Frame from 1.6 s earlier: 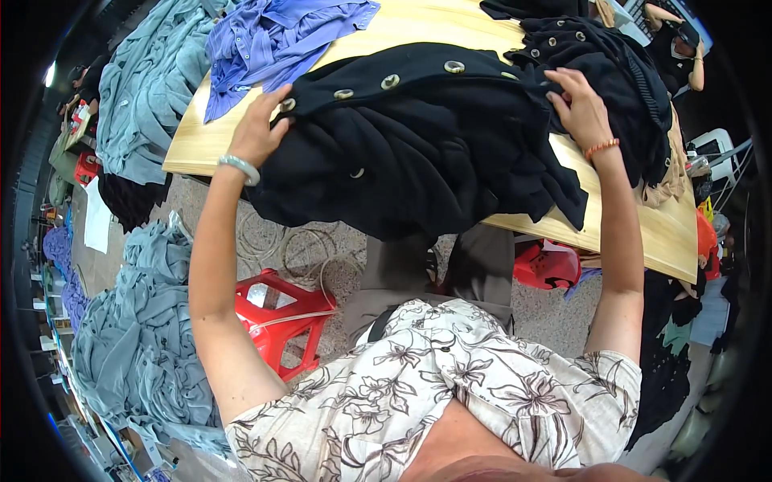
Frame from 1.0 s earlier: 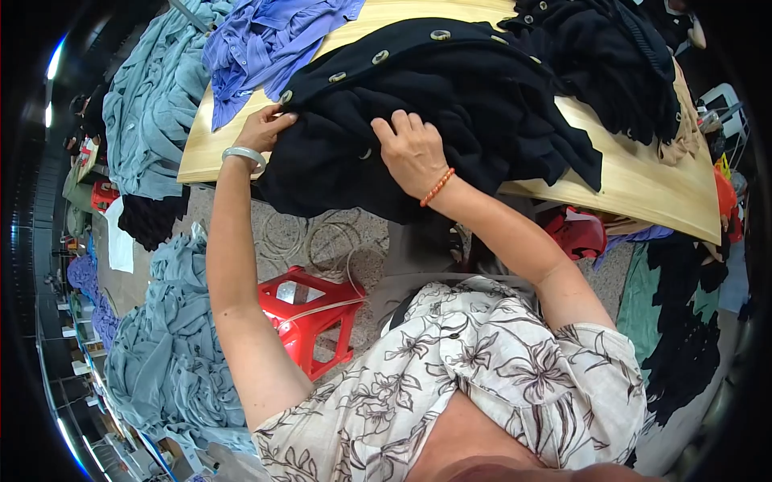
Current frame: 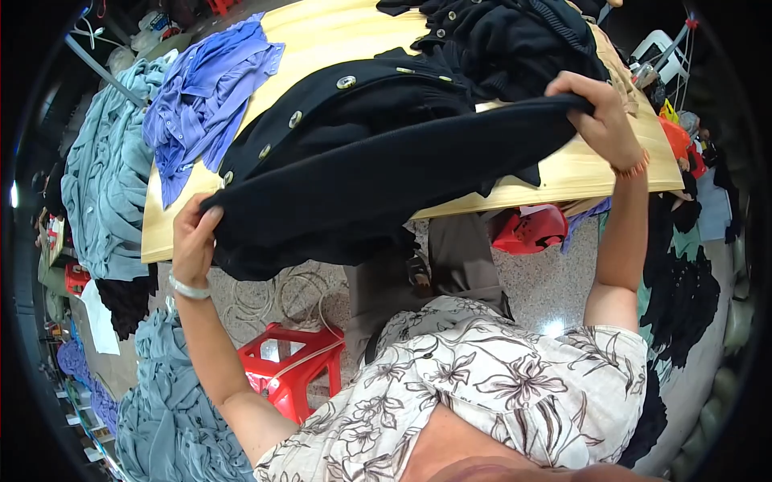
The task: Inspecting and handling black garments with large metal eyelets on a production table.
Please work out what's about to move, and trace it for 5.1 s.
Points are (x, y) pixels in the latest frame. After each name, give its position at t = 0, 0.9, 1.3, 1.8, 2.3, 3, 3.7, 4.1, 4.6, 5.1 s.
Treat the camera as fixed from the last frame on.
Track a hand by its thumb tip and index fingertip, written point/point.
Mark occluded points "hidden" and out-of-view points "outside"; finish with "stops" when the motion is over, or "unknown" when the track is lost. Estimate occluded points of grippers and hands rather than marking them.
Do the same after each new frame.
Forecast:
black cardigan with large buttons: (380, 157) (362, 156) (358, 153) (352, 138) (349, 155) (351, 148) (389, 132) (385, 132) (368, 128) (358, 135)
left hand: (218, 209)/(222, 197) (244, 192)/(244, 185) (246, 194)/(240, 183) (258, 207)/(255, 200) (246, 157)/(258, 167) (261, 179)/(263, 177) (251, 200)/(253, 184) (249, 197)/(251, 192) (226, 199)/(227, 191) (290, 201)/(291, 191)
right hand: (572, 115)/(555, 99) (495, 387)/(433, 429) (454, 365)/(400, 402) (268, 204)/(261, 188) (293, 187)/(291, 178) (276, 192)/(265, 174) (269, 197)/(264, 181) (276, 195)/(264, 188) (300, 191)/(301, 180) (308, 198)/(299, 191)

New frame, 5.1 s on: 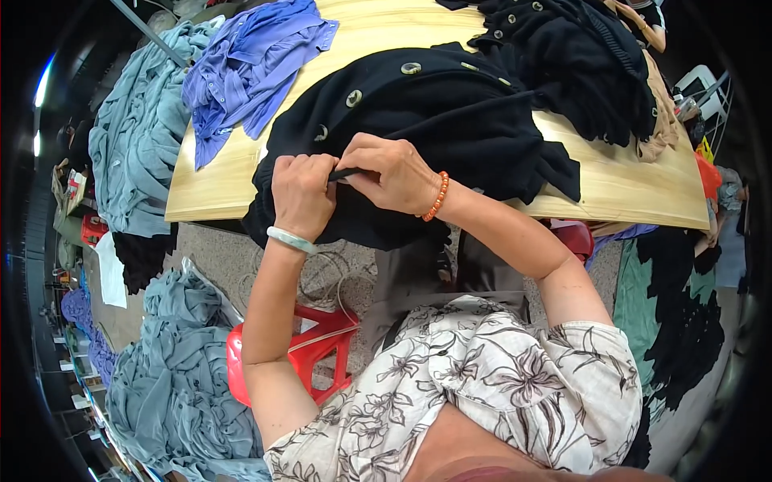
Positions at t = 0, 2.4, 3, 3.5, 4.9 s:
black cardigan with large buttons: (410, 120) (400, 134) (429, 109) (428, 110) (389, 116)
left hand: (332, 178)/(335, 167) (322, 163)/(319, 155) (365, 126)/(365, 117) (373, 127)/(376, 128) (387, 142)/(392, 135)
right hand: (353, 176)/(345, 167) (401, 155)/(401, 148) (389, 152)/(396, 144) (398, 150)/(394, 122) (425, 145)/(408, 139)

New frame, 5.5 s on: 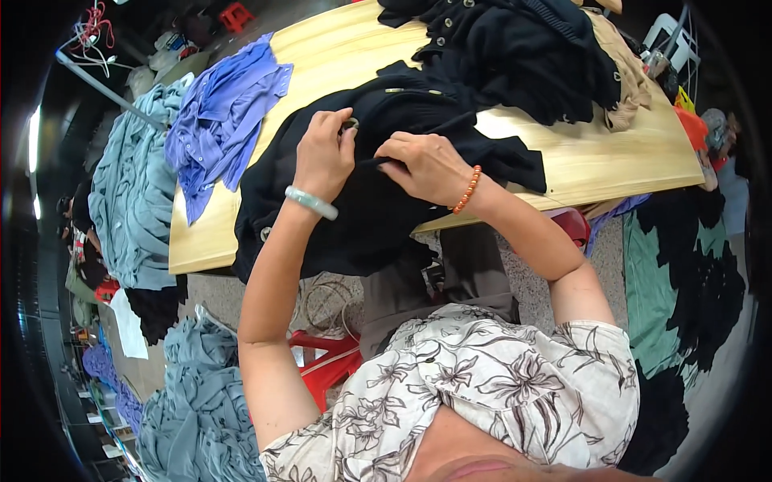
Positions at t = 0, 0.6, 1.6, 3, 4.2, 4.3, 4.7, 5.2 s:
black cardigan with large buttons: (368, 163) (385, 172) (371, 174) (391, 166) (405, 168) (410, 167) (409, 169) (365, 153)
left hand: (352, 130)/(351, 115) (359, 136)/(362, 134) (359, 156)/(364, 146) (419, 122)/(417, 124) (407, 139)/(397, 134) (418, 133)/(405, 128) (445, 122)/(444, 116) (479, 116)/(470, 118)
right hand: (388, 163)/(384, 155) (379, 155)/(375, 128) (389, 150)/(377, 141) (429, 147)/(429, 132) (447, 159)/(451, 149) (462, 157)/(463, 147) (471, 145)/(476, 138) (480, 136)/(482, 111)

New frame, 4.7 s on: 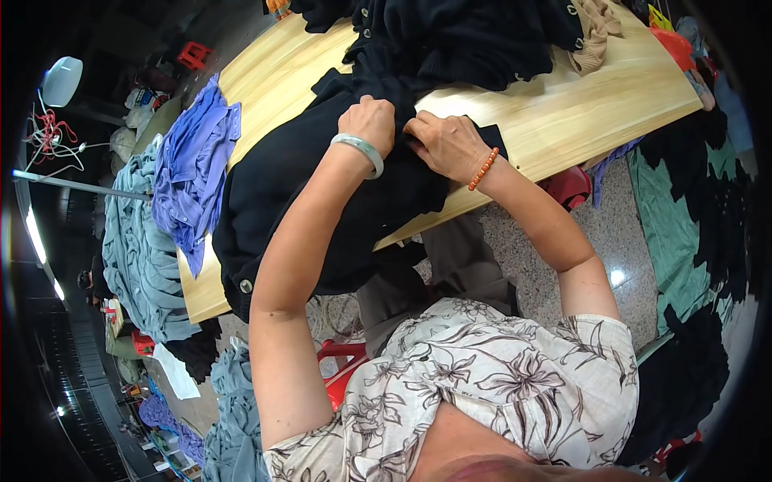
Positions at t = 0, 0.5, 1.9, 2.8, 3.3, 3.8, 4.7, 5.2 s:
black cardigan with large buttons: (356, 187) (306, 188) (294, 225) (468, 152) (376, 286) hidden hidden hidden
black cardigan with large buttons: hidden hidden hidden (199, 276) (199, 276) (199, 276) (199, 276) (232, 279)
left hand: (381, 125)/(379, 118) (409, 111)/(402, 115) (272, 285)/(244, 271) (387, 169)/(343, 91) (340, 211)/(317, 169) (333, 216)/(287, 181) (277, 292)/(257, 274) (254, 284)/(240, 267)
right hand: (412, 143)/(415, 134) (414, 133)/(406, 107) (392, 116)/(381, 80) (531, 302)/(529, 268) (476, 309)/(422, 241) unknown

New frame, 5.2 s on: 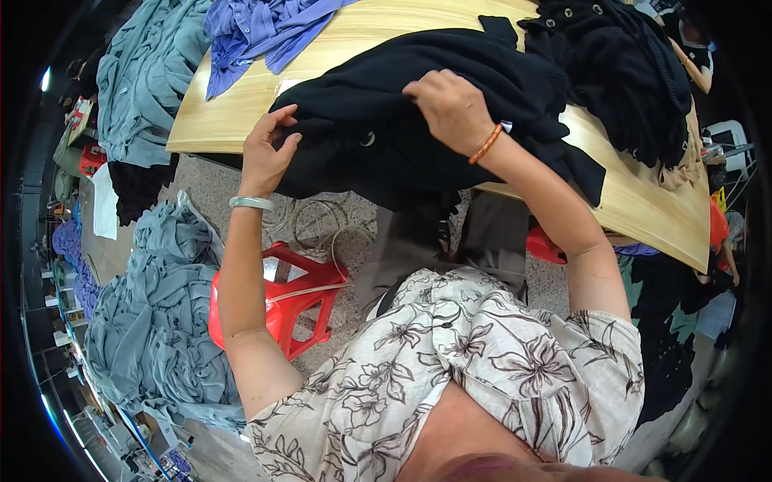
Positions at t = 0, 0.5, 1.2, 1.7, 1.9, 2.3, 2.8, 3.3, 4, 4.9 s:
black cardigan with large buttons: (404, 102) (389, 95) (362, 56) (374, 86) (473, 54) (438, 112) (468, 89) (450, 111) (485, 122) (537, 95)
left hand: (295, 138)/(294, 109) (321, 120)/(294, 92) (363, 177)/(370, 143) (247, 216)/(244, 195) (235, 168)/(249, 160) (289, 94)/(274, 83) (283, 82)/(278, 76) (377, 166)/(364, 133) (369, 173)/(367, 163) (373, 125)/(375, 122)
right hand: (418, 99)/(411, 89) (433, 17)/(442, 31) (428, 121)/(383, 47) (555, 172)/(568, 151) (594, 197)/(606, 171) (512, 124)/(515, 93) (576, 31)/(572, 13) (591, 118)/(593, 110) (386, 183)/(391, 171) (387, 149)/(391, 124)

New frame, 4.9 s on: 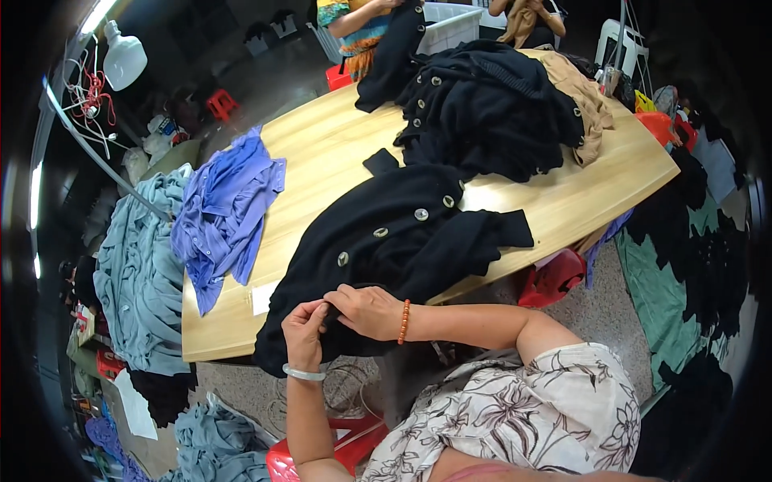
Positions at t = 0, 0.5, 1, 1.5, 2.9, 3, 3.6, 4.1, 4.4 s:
black cardigan with large buttons: (374, 247) (372, 245) (372, 246) (375, 252) (396, 242) (396, 243) (399, 247) (406, 238) (406, 244)
left hand: (323, 304)/(324, 301) (327, 316)/(327, 302) (322, 310)/(324, 305) (308, 315)/(307, 309) (338, 300)/(346, 286) (337, 300)/(345, 286) (333, 303)/(332, 299) (399, 249)/(397, 226) (404, 250)/(401, 234)
right hand: (340, 317)/(332, 299) (342, 315)/(332, 297) (348, 305)/(335, 297) (368, 302)/(371, 296) (366, 298)/(359, 289) (366, 298)/(358, 289) (374, 302)/(375, 296) (424, 233)/(423, 214) (424, 236)/(420, 220)

